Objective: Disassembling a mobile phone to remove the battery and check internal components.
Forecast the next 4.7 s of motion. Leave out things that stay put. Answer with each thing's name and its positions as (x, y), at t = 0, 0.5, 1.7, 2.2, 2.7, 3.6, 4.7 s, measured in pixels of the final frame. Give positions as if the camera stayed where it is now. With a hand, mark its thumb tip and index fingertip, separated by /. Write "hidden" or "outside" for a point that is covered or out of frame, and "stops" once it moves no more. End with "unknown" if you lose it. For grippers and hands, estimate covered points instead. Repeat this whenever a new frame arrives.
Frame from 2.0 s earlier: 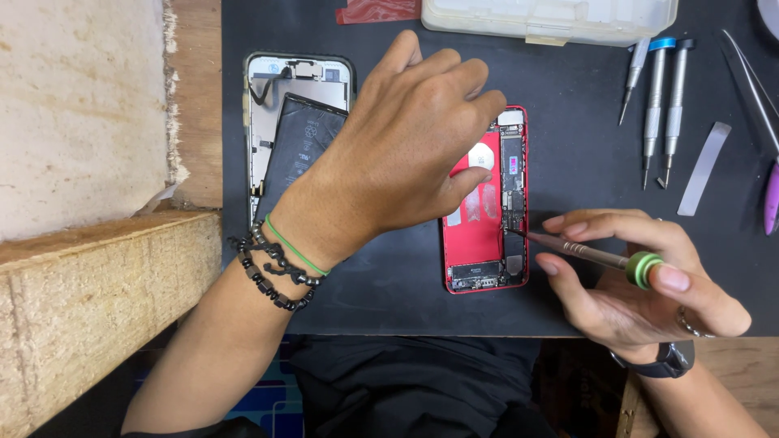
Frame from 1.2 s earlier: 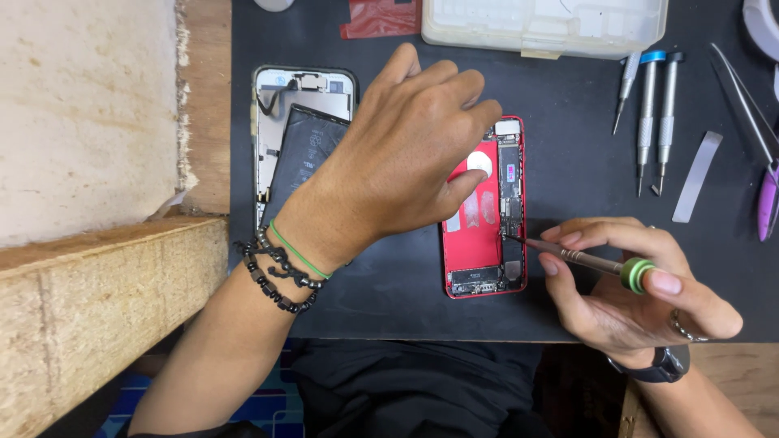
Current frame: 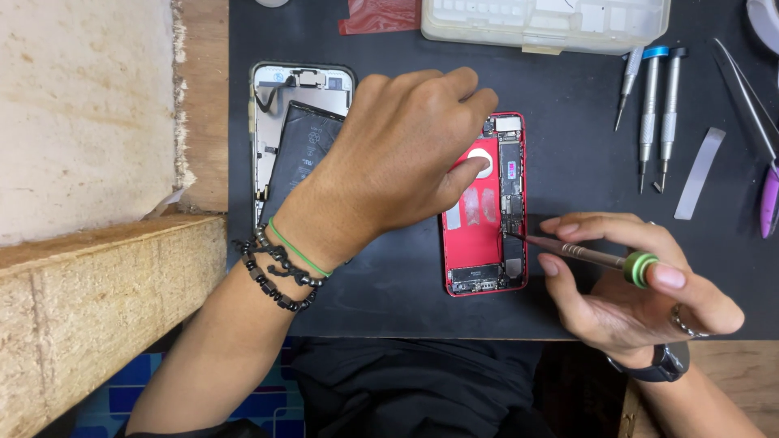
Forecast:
right hand: (549, 247)/(662, 283) (541, 246)/(660, 283) (550, 242)/(672, 271) (556, 241)/(678, 269) (553, 244)/(674, 274) (545, 245)/(657, 283) (560, 245)/(679, 266)

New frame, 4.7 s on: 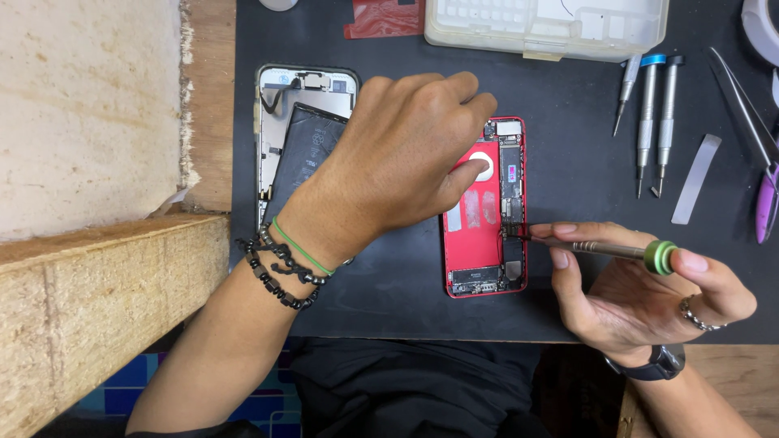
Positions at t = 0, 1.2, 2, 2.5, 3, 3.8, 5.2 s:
green-capped precision screwdriver: (599, 247) (593, 249) (609, 239) (643, 200) (648, 148) outside outside
left hand: (469, 157)/(454, 135) (466, 156)/(453, 135) (466, 158)/(454, 134) (463, 142)/(447, 131) (454, 132)/(444, 124) (454, 124)/(441, 136) (446, 131)/(461, 109)
right hand: (561, 245)/(676, 264) (551, 251)/(656, 276) (565, 231)/(685, 253) (597, 210)/(748, 180) (629, 166)/(740, 95) outside outside

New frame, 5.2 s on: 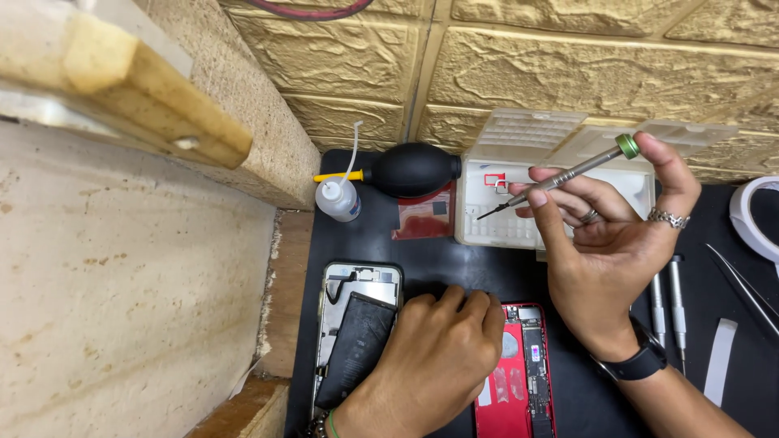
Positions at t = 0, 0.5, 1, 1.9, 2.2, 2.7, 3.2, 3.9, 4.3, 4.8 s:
green-capped precision screwdriver: (564, 176) (556, 178) (557, 178) (551, 183) (551, 187) (543, 189) (552, 185) (553, 182) (554, 183) (560, 183)
left hand: (474, 332)/(485, 314) (474, 328)/(485, 306) (472, 330)/(484, 309) (476, 328)/(483, 311) (476, 320)/(479, 289) (478, 285)/(463, 216) (471, 278)/(469, 218) (469, 278)/(468, 217) (471, 272)/(469, 221) (478, 267)/(466, 219)
right hand: (537, 189)/(637, 147) (532, 189)/(626, 150) (532, 192)/(628, 151) (520, 196)/(628, 162) (516, 202)/(625, 166) (504, 204)/(613, 173) (510, 196)/(625, 161) (507, 193)/(629, 157) (507, 191)/(629, 159) (509, 191)/(636, 162)

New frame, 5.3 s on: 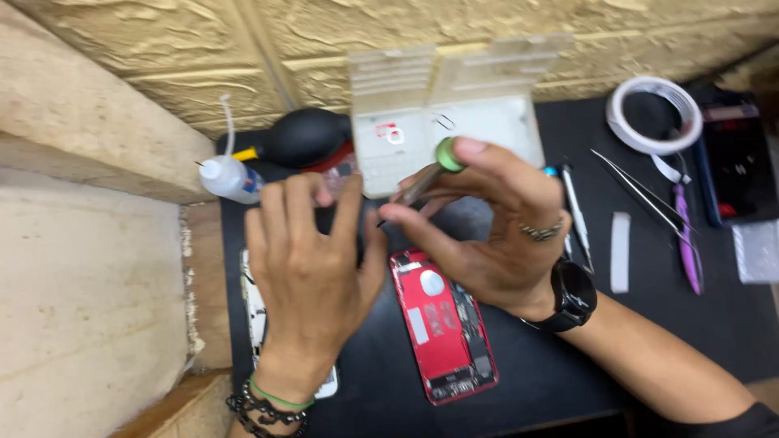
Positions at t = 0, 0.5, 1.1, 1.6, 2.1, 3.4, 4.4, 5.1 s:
green-capped precision screwdriver: (420, 185) (545, 269) (578, 328) (583, 343) (574, 338) (583, 335) (557, 332) (576, 348)
left hand: (367, 209)/(355, 174) (369, 213)/(369, 212) (442, 277)/(418, 272) (463, 368)/(483, 320) (468, 360)/(465, 330) (445, 330)/(438, 342) (456, 326)/(427, 345) (434, 305)/(426, 353)
right hand: (388, 220)/(472, 149) (502, 276)/(608, 256) (535, 323)/(648, 320) (536, 329)/(649, 343) (533, 324)/(639, 338) (549, 321)/(662, 338) (521, 313)/(628, 340) (537, 333)/(657, 360)

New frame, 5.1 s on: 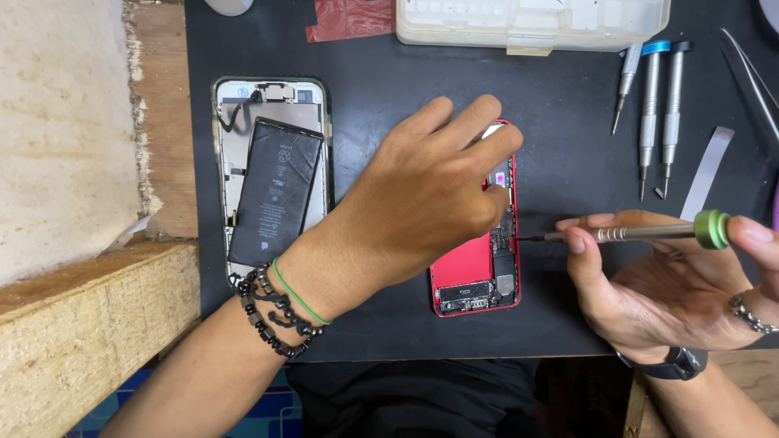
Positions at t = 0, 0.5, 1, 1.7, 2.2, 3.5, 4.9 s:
green-capped precision screwdriver: (629, 234) (621, 238) (614, 241) (627, 236) (630, 229) (645, 149) (608, 178)
left hand: (463, 163)/(442, 218) (458, 186)/(446, 227) (498, 204)/(450, 220) (450, 136)/(436, 145) (415, 121)/(441, 148) (489, 211)/(480, 142) (460, 158)/(440, 148)
right hand: (574, 219)/(757, 246) (571, 224)/(710, 219) (567, 235)/(703, 232) (577, 223)/(716, 227) (582, 214)/(682, 209) (586, 141)/(760, 141) (557, 160)/(701, 166)

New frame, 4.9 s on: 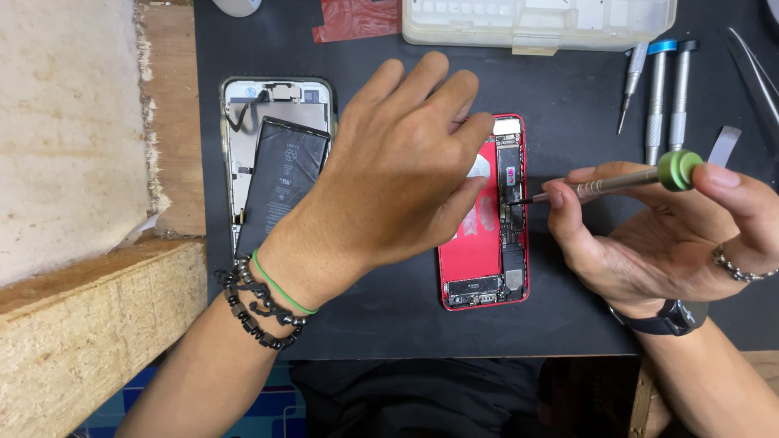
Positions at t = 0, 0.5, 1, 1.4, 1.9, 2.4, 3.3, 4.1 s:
green-capped precision screwdriver: (612, 184) (619, 180) (625, 203) (634, 185) (624, 191) (602, 219) (605, 221) (609, 211)
left hand: (465, 162)/(445, 153) (462, 161)/(444, 151) (471, 165)/(453, 137) (467, 166)/(447, 145) (465, 164)/(442, 148) (457, 158)/(442, 148) (451, 154)/(442, 151) (451, 153)/(442, 153)
right hand: (562, 165)/(705, 173) (566, 162)/(735, 154) (569, 195)/(749, 189) (570, 171)/(764, 175) (562, 181)/(759, 200) (557, 220)/(579, 197) (558, 225)/(580, 209) (559, 194)/(621, 203)

